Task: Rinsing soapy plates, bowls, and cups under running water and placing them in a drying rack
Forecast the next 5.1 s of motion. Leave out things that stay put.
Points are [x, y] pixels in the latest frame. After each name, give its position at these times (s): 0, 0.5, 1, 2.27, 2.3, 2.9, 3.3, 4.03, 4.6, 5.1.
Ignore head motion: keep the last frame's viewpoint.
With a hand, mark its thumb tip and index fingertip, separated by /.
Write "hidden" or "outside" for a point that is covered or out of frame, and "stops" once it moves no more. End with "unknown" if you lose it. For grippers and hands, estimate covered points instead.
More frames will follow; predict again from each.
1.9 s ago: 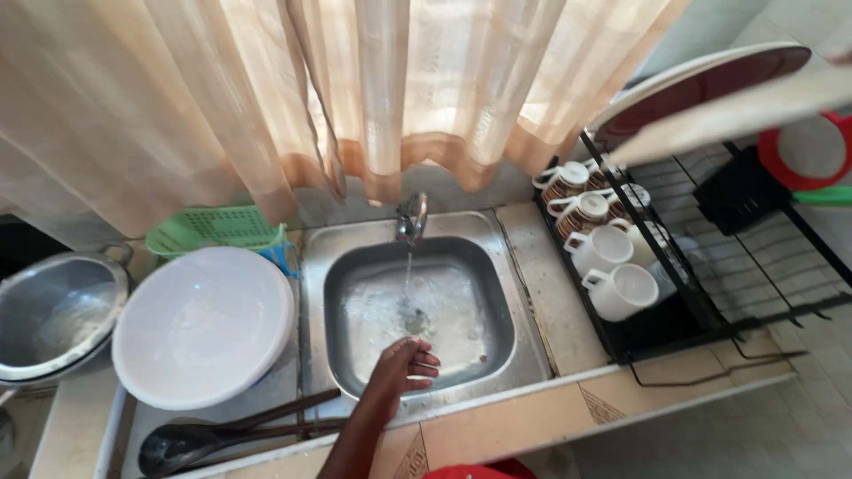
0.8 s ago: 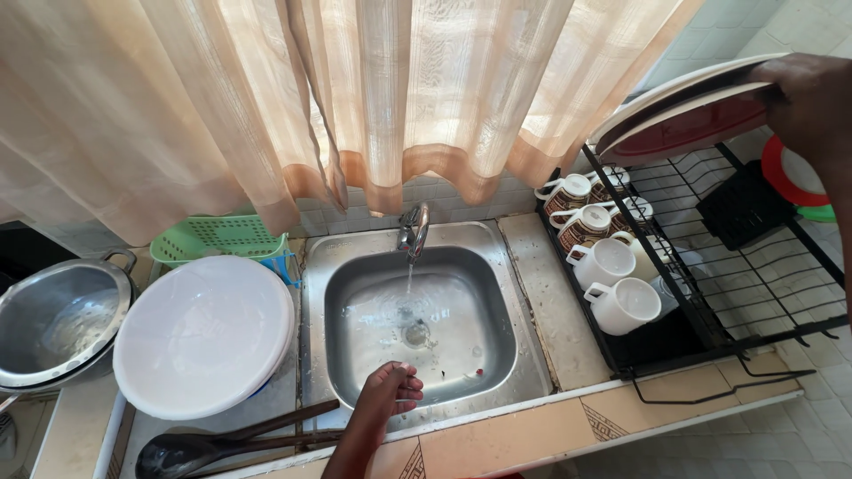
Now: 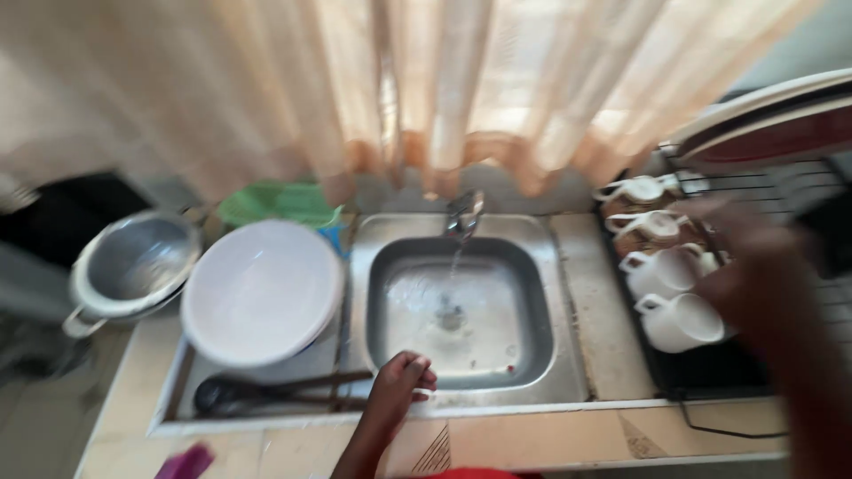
white plastic bowl: [262, 293] [262, 293] [266, 291] [366, 307] [379, 311] [482, 320] [498, 310] [514, 262] [469, 272] [479, 284]
left hand: [423, 362]/[426, 368] [246, 371]/[241, 366] [227, 350]/[197, 344] [309, 365]/[298, 352] [323, 368]/[314, 357] [419, 345]/[420, 351] [428, 334]/[435, 331] [406, 342]/[410, 337] [398, 351]/[406, 343] [401, 355]/[406, 346]
right hand: [654, 260]/[670, 210] [362, 302]/[360, 282] [335, 282]/[341, 256] [434, 322]/[434, 293] [448, 327]/[446, 299] [538, 342]/[542, 323] [548, 336]/[558, 321] [550, 304]/[565, 290] [518, 300]/[516, 290] [526, 315]/[528, 305]

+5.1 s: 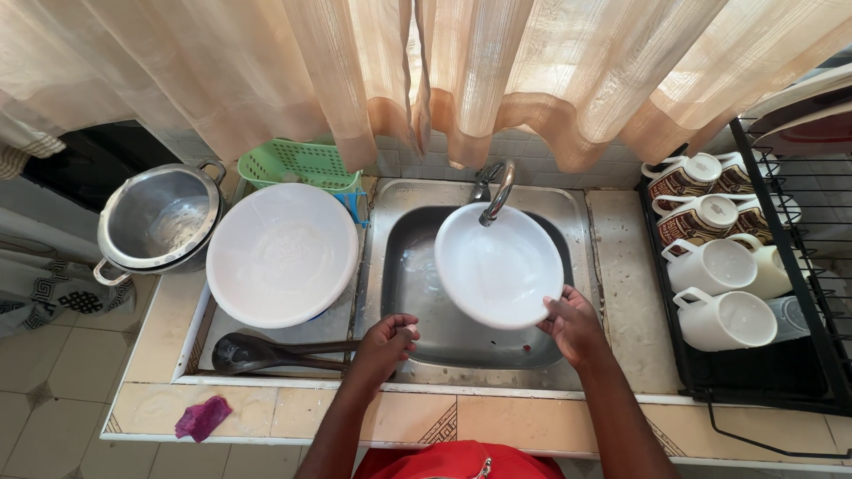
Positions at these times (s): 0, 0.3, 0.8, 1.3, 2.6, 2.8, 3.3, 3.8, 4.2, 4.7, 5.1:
white plastic bowl: [499, 265] [507, 263] [495, 272] [494, 288] [477, 257] [474, 268] [496, 300] [533, 285] [540, 261] [536, 225] [521, 225]
left hand: [411, 333]/[418, 324] [412, 331]/[420, 323] [416, 331]/[424, 322] [425, 329]/[430, 320] [414, 314]/[431, 315] [417, 317]/[431, 319] [427, 329]/[437, 325] [425, 331]/[433, 328] [420, 333]/[429, 330] [411, 332]/[418, 329] [409, 335]/[419, 330]
right hand: [547, 300]/[551, 289] [546, 306]/[556, 290] [536, 312]/[547, 301] [541, 318]/[556, 303] [503, 297]/[500, 292] [506, 307]/[502, 299] [542, 331]/[548, 323] [573, 320]/[595, 313] [572, 301]/[599, 295] [561, 268]/[575, 266] [539, 272]/[546, 266]

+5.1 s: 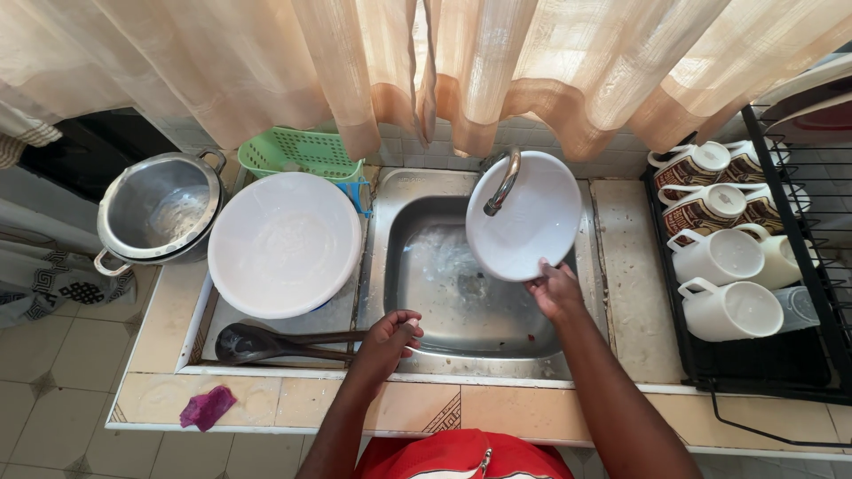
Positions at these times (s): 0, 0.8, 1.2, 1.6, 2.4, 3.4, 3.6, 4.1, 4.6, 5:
white plastic bowl: [523, 216] [518, 213] [492, 225] [465, 248] [510, 264] [499, 254] [497, 265] [491, 254] [485, 270] [495, 262]
left hand: [410, 325]/[421, 320] [413, 327]/[423, 319] [415, 324]/[426, 319] [421, 319]/[434, 320] [491, 288]/[489, 275] [450, 240]/[462, 229] [457, 245]/[468, 235] [456, 241]/[464, 233] [446, 248]/[460, 244] [456, 243]/[472, 238]
right hand: [541, 263]/[549, 256] [524, 254]/[532, 240] [509, 272]/[515, 254] [508, 280]/[501, 266] [542, 290]/[548, 256] [452, 246]/[456, 218] [474, 226]/[493, 214] [457, 253]/[458, 226] [458, 258]/[463, 232] [461, 250]/[465, 229]

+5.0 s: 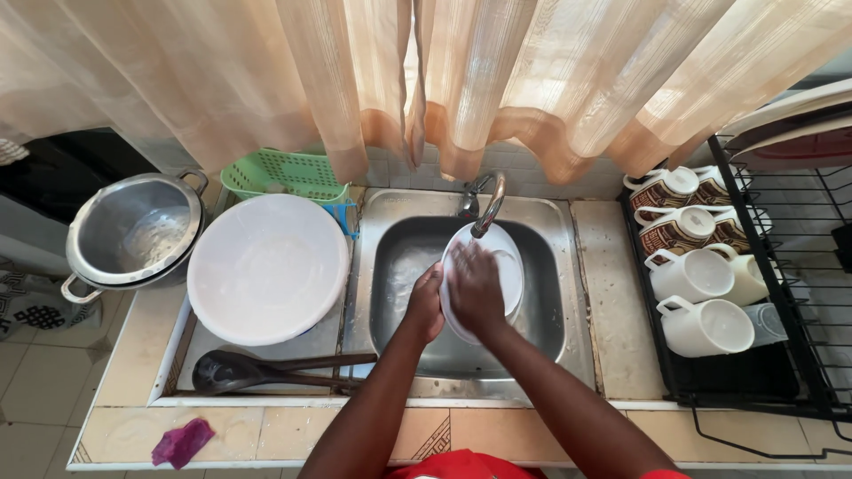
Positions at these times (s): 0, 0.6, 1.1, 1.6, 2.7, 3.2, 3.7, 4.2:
white plastic bowl: [482, 282] [477, 278] [472, 285] [475, 280] [456, 277] [475, 278] [491, 269] [456, 273]
left hand: [443, 264]/[459, 259] [434, 262]/[446, 264] [436, 265]/[448, 262] [439, 263]/[451, 254] [403, 261]/[418, 257] [415, 245]/[423, 254] [427, 249]/[435, 248] [409, 255]/[421, 260]
right hand: [448, 271]/[452, 250] [441, 302]/[435, 277] [449, 269]/[462, 247] [456, 253]/[462, 242] [498, 242]/[491, 249] [524, 260]/[516, 264] [551, 251]/[548, 247] [497, 250]/[487, 255]

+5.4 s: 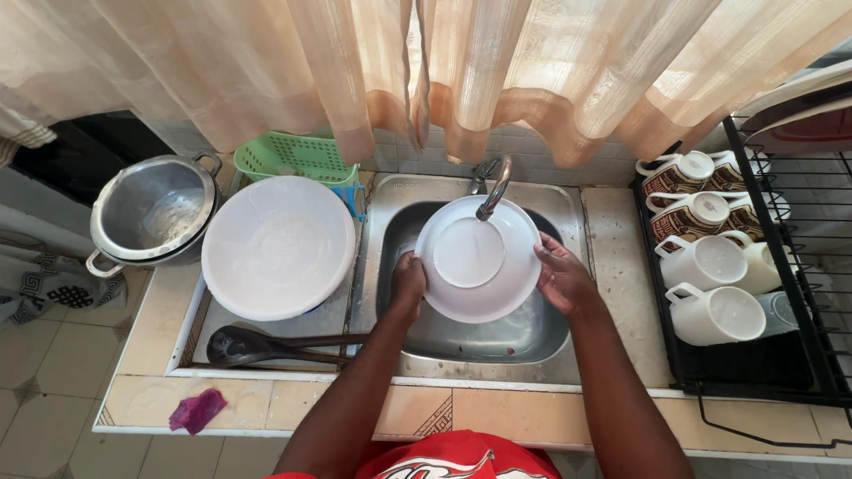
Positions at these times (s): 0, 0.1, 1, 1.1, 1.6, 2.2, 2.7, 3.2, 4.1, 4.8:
white plastic bowl: [478, 258] [484, 259] [469, 264] [468, 261] [495, 270] [485, 276] [460, 255] [492, 240] [464, 278] [489, 266]
left hand: [416, 257]/[422, 252] [421, 261]/[429, 254] [414, 258]/[415, 246] [409, 260]/[410, 252] [432, 247]/[452, 275] [430, 258]/[426, 237] [424, 278]/[406, 233] [440, 266]/[430, 235] [406, 324]/[410, 299] [398, 339]/[410, 326]
right hand: [538, 247]/[531, 231] [546, 246]/[539, 230] [518, 257]/[511, 241] [523, 250]/[519, 234] [537, 255]/[530, 237] [549, 305]/[535, 276] [508, 279]/[512, 258] [538, 253]/[544, 228] [493, 271]/[495, 244] [529, 250]/[530, 232]

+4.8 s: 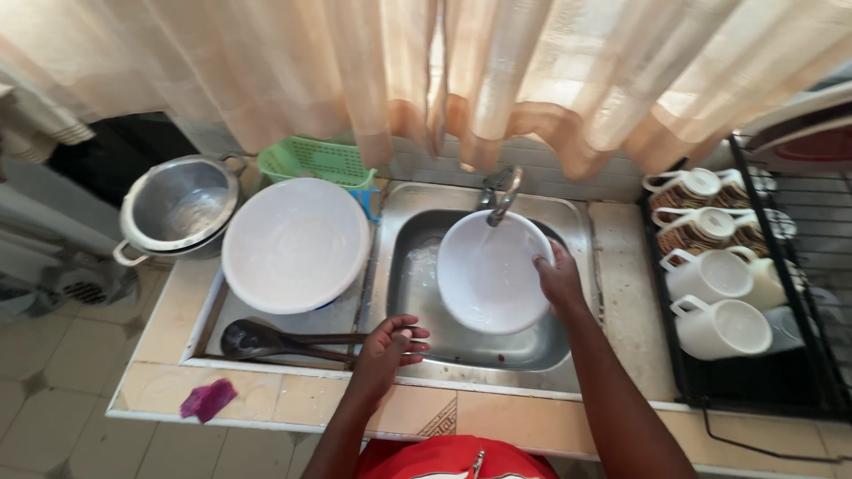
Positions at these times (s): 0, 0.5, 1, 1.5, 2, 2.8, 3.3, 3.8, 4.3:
white plastic bowl: [495, 271] [593, 283] outside outside outside outside outside outside outside
left hand: [405, 335]/[417, 323] [437, 337]/[445, 331] [439, 331]/[447, 327] [431, 330]/[440, 323] [424, 339]/[433, 332] stops
right hand: [535, 257]/[536, 239] [638, 287]/[625, 254] outside outside outside outside outside outside outside

